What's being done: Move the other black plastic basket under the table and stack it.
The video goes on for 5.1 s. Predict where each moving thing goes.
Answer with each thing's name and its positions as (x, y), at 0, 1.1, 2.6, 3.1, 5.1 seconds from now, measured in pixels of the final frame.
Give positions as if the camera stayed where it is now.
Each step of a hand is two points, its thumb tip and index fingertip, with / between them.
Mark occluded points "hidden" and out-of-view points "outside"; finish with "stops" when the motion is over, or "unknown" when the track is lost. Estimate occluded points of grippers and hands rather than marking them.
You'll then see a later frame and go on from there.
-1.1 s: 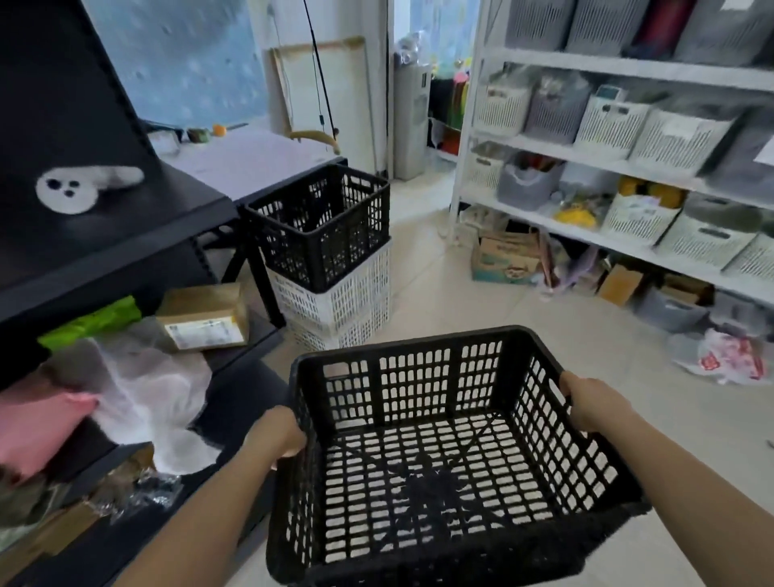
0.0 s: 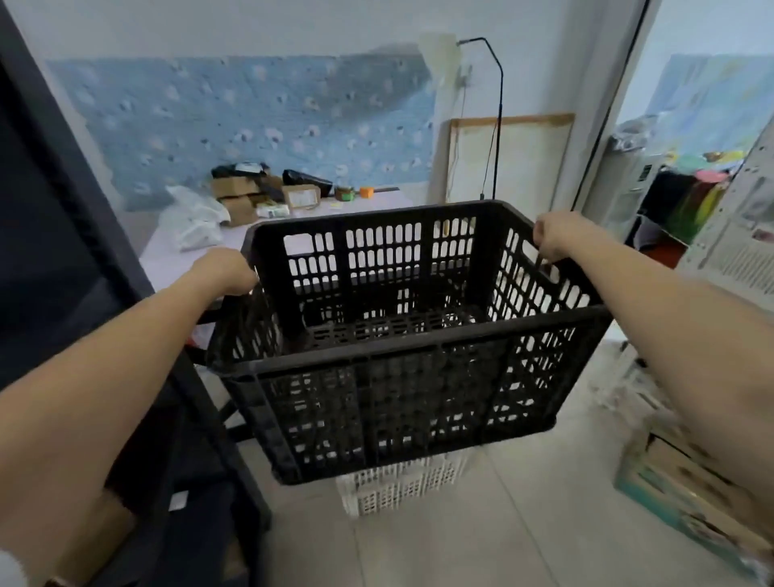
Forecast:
black plastic basket: (405, 339) (388, 298) (395, 290) (395, 289) hidden
left hand: (249, 278)/(236, 282) (290, 247)/(273, 252) (341, 384)/(329, 369) (343, 385)/(320, 371) unknown
right hand: (547, 249)/(538, 244) (491, 218)/(480, 216) (481, 338)/(492, 325) (484, 351)/(493, 328) (470, 395)/(476, 380)

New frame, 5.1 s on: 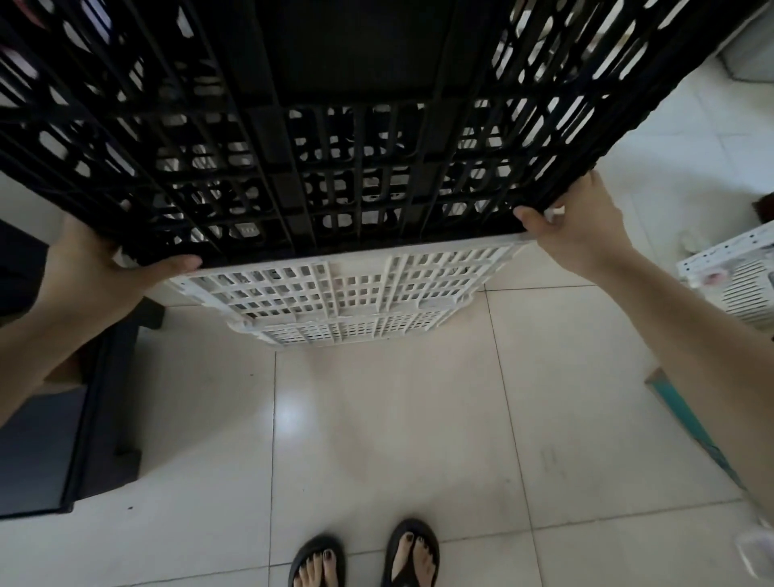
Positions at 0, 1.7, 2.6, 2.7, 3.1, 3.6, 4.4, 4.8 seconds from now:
right hand: (519, 208)/(546, 175) (440, 313)/(460, 293) (438, 310)/(470, 301) (439, 309)/(470, 300) (459, 317)/(501, 281) unknown

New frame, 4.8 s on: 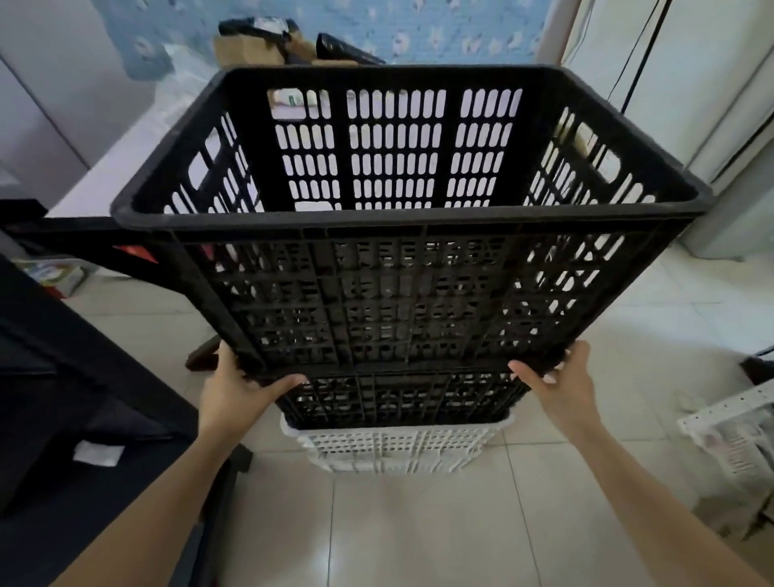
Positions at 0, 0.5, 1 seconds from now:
black plastic basket: (405, 220) (408, 218) (395, 207)
left hand: (306, 378)/(252, 340) (302, 375)/(253, 342) (310, 361)/(260, 337)

